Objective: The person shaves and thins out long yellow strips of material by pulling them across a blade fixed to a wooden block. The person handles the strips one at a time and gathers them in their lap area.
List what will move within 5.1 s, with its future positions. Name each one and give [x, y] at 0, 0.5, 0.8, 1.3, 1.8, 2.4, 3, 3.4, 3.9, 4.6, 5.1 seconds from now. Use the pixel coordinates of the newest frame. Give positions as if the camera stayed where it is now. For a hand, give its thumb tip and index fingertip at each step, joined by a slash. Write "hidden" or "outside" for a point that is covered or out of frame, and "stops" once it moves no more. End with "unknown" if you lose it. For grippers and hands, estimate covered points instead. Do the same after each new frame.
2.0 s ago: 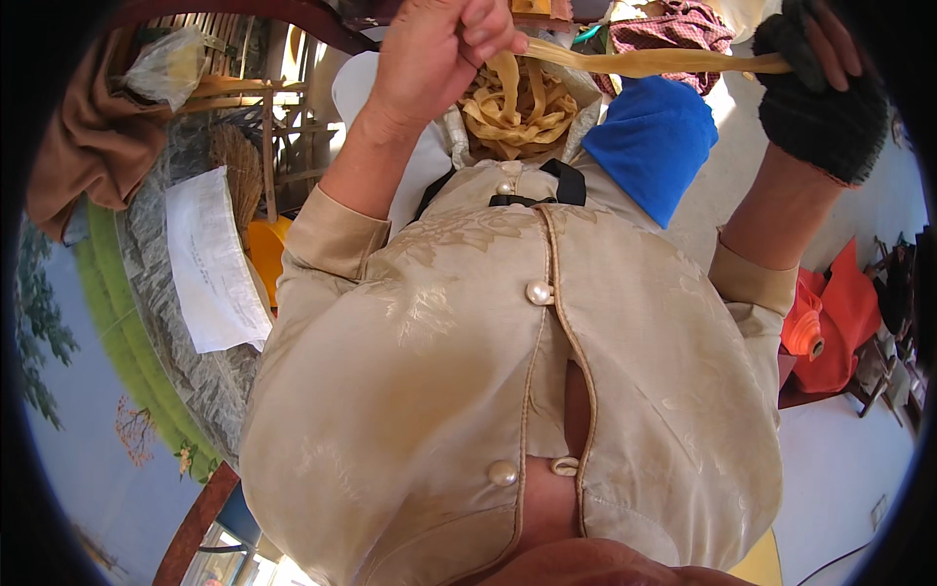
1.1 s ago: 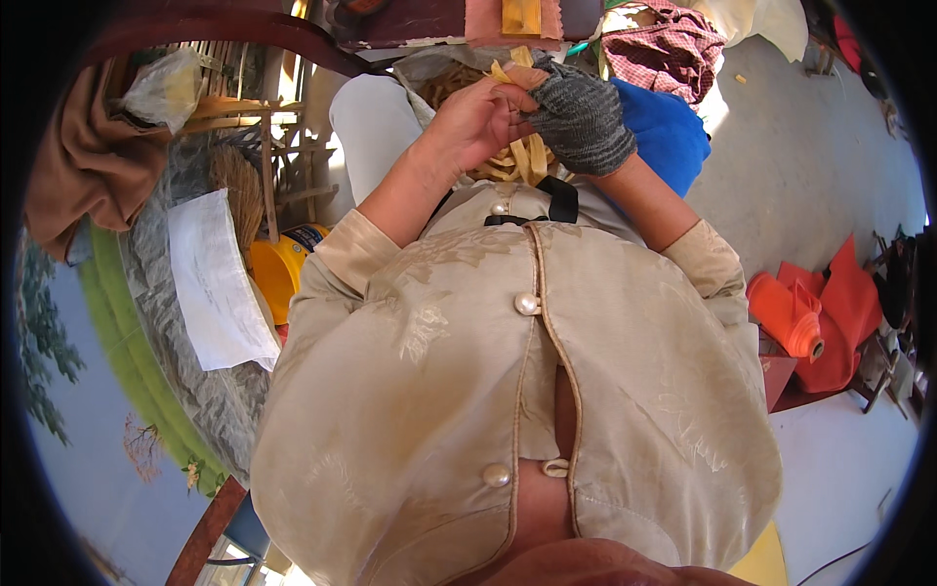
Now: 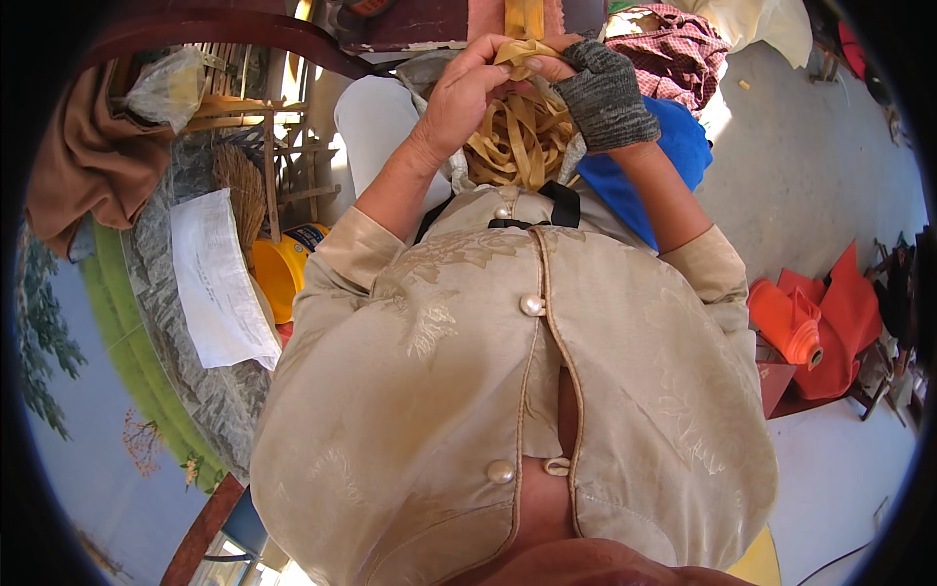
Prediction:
long yellow strip: [523, 56] [529, 53] [520, 47] [486, 72] [526, 11] [548, 21] [494, 83] [508, 80] [506, 56] [520, 43] [500, 90]
left hand: [509, 57]/[521, 55] [502, 45]/[502, 41] [492, 51]/[488, 30] [482, 65]/[477, 55] [501, 15]/[508, 12] [500, 29]/[496, 24] [515, 76]/[533, 73] [493, 63]/[498, 49] [503, 56]/[516, 52] [478, 36]/[476, 28] [486, 83]/[485, 77]
right hand: [528, 67]/[533, 53] [557, 33]/[545, 45] [554, 37]/[558, 43] [498, 82]/[503, 66] [547, 20]/[552, 15] [556, 18]/[563, 15] [499, 83]/[503, 79] [500, 78]/[500, 73] [519, 66]/[520, 52] [557, 49]/[560, 58] [501, 102]/[517, 97]

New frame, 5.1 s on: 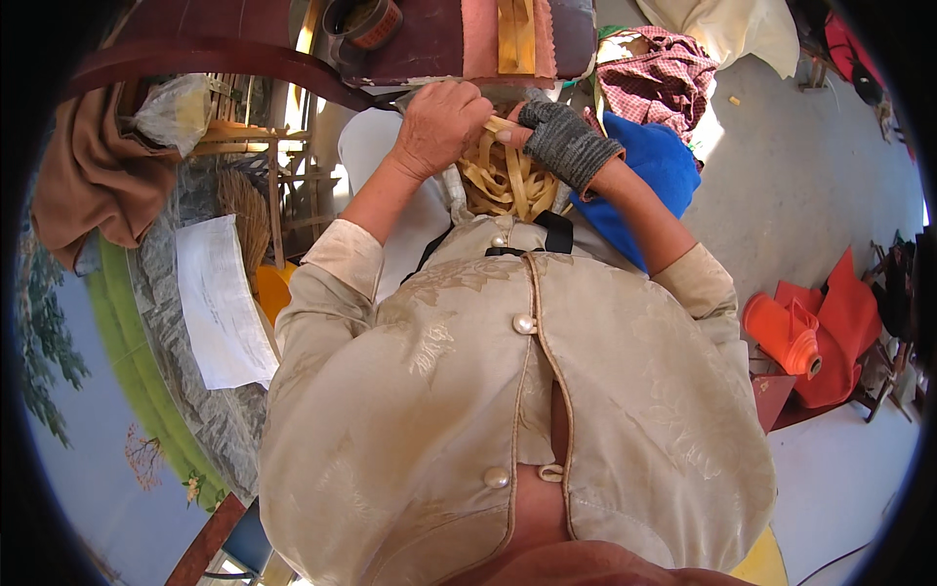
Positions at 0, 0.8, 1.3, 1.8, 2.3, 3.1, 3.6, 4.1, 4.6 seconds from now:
long yellow strip: [495, 125] [513, 26] [532, 38] [500, 101] [497, 96] [501, 77] [503, 84] [475, 90] [510, 36]
left hand: [482, 118]/[480, 113] [491, 30]/[491, 26] [498, 71]/[496, 66] [512, 101]/[528, 100] [492, 88]/[496, 75] [490, 76]/[501, 76] [496, 88]/[489, 68] [481, 81]/[474, 75] [490, 39]/[498, 37]
right hand: [496, 137]/[512, 131] [524, 28]/[548, 38] [537, 52]/[542, 45] [500, 106]/[498, 99] [500, 84]/[497, 90] [508, 78]/[505, 85] [526, 70]/[530, 77] [485, 96]/[492, 84] [525, 39]/[547, 39]

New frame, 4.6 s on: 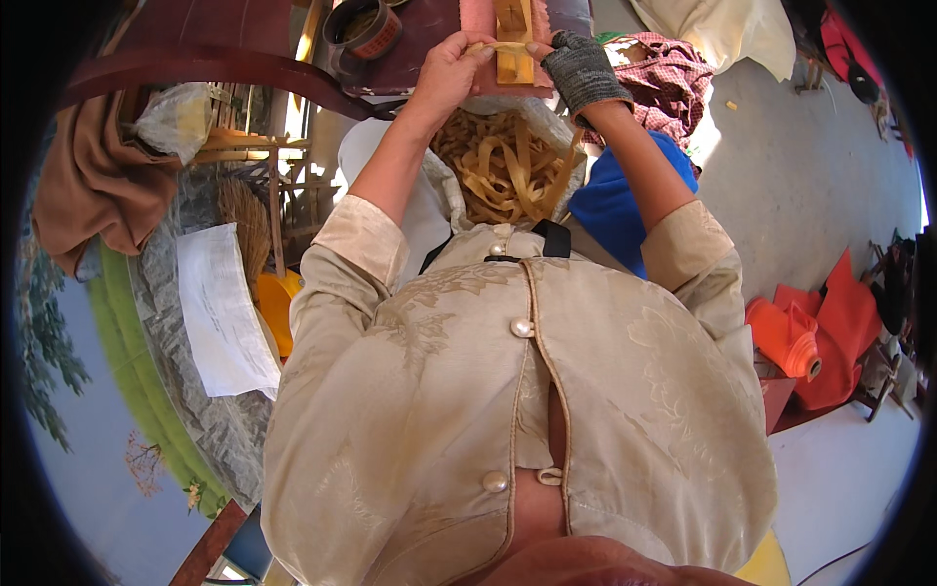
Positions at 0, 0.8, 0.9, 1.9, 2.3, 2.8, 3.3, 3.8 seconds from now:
long yellow strip: [509, 45] [455, 112] [450, 139] [493, 104] [494, 104] [530, 87] [497, 114] [508, 56]
left hand: [489, 49]/[498, 47] [504, 123]/[528, 122] [491, 123]/[516, 120] [491, 109]/[502, 100] [490, 96]/[491, 86] [492, 99]/[490, 89] [480, 113]/[494, 94] [490, 63]/[500, 60]
right hand: [524, 49]/[545, 48] [481, 125]/[480, 107] [473, 152]/[467, 132] [506, 117]/[513, 98] [503, 103]/[505, 113] [571, 53]/[563, 70] [495, 119]/[503, 134] [526, 66]/[537, 70]

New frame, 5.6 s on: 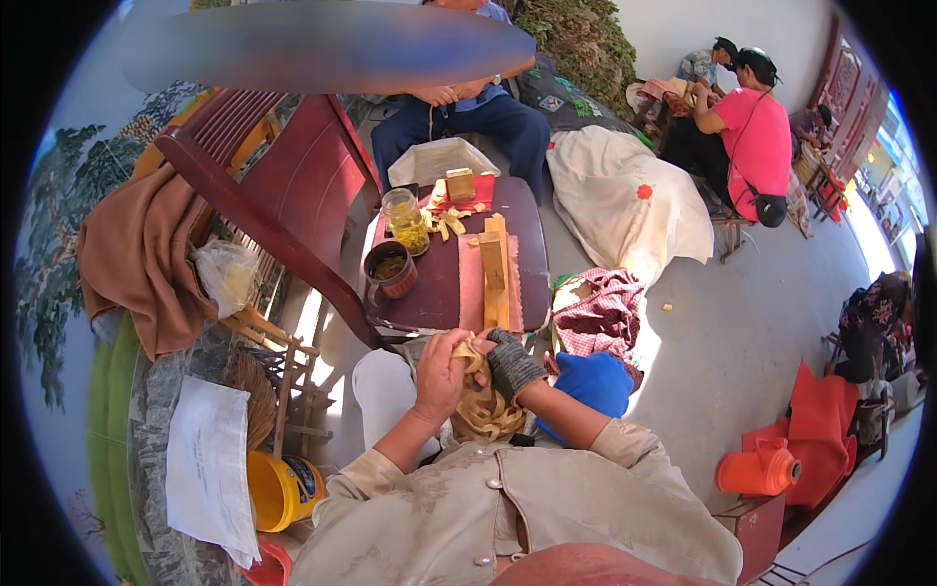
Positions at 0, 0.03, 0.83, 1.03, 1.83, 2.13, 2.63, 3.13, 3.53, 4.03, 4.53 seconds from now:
long yellow strip: [468, 356] [469, 354] [473, 338] [474, 331] [486, 352] [465, 352] [487, 307] [495, 294] [500, 317] [492, 323] [494, 307]
left hand: [465, 352]/[470, 342] [463, 351]/[468, 341] [465, 336]/[467, 336] [474, 339]/[475, 341] [477, 359]/[483, 343] [460, 343]/[463, 334] [476, 308]/[479, 306] [476, 296]/[473, 296] [467, 307]/[476, 302] [475, 322]/[479, 322] [480, 310]/[481, 312]
right hand: [477, 344]/[477, 342] [476, 343]/[474, 345] [482, 340]/[480, 349] [488, 328]/[483, 336] [481, 349]/[488, 360] [468, 361]/[478, 361] [497, 314]/[512, 315] [502, 304]/[506, 295] [488, 329]/[502, 333] [491, 322]/[493, 332] [496, 308]/[499, 307]

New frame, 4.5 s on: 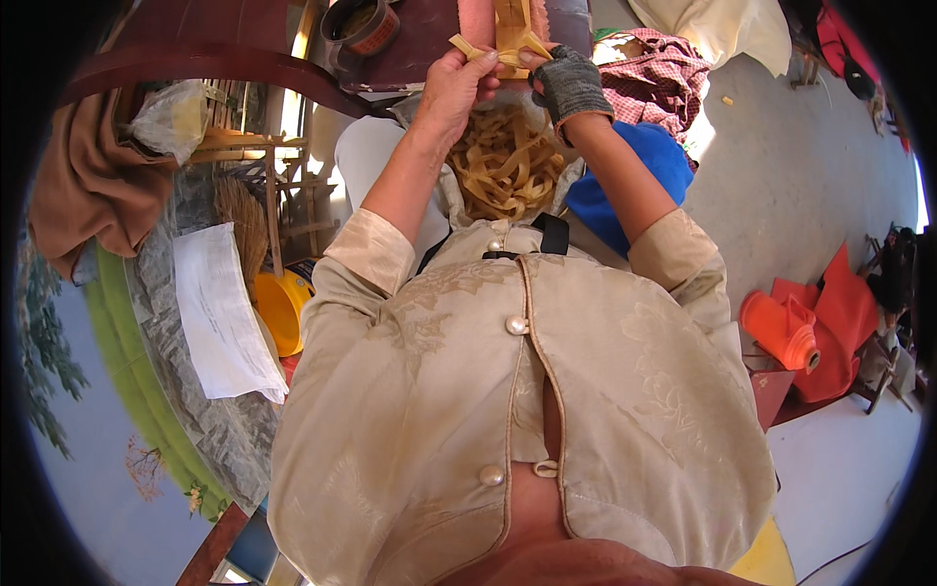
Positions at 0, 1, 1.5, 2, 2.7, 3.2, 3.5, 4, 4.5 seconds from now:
long yellow strip: [515, 53] [563, 119] [520, 85] [523, 173] [481, 121] [488, 121] [488, 101] [482, 99] [510, 84]
left hand: [494, 56]/[496, 58] [477, 81]/[478, 99] [547, 155]/[542, 111] [519, 169]/[510, 192] [483, 126]/[501, 117] [477, 109]/[482, 96] [482, 104]/[497, 105] [482, 99]/[491, 91] [469, 89]/[470, 75]
right hand: [519, 54]/[524, 54] [636, 10]/[625, 26] [531, 67]/[536, 58] unknown

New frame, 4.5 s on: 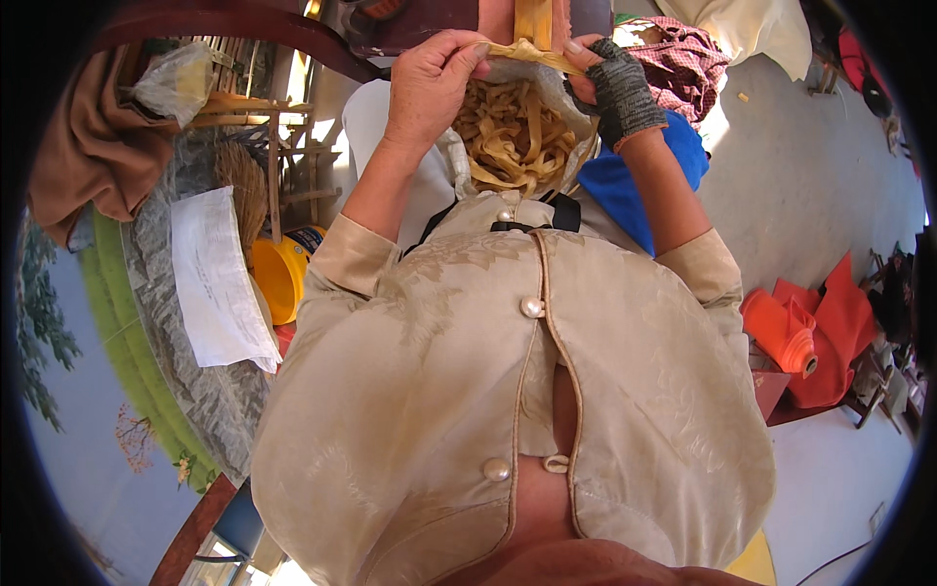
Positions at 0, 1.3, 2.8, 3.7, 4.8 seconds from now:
long yellow strip: [526, 53] [531, 15] [514, 76] [505, 75] [490, 91]
left hand: [483, 54]/[485, 41] [510, 14]/[510, 10] [511, 85]/[514, 64] [498, 64]/[502, 56] [477, 75]/[481, 66]
right hand: [575, 43]/[565, 54] [539, 27]/[561, 26] [520, 84]/[521, 67] [511, 71]/[503, 88] [487, 110]/[501, 105]

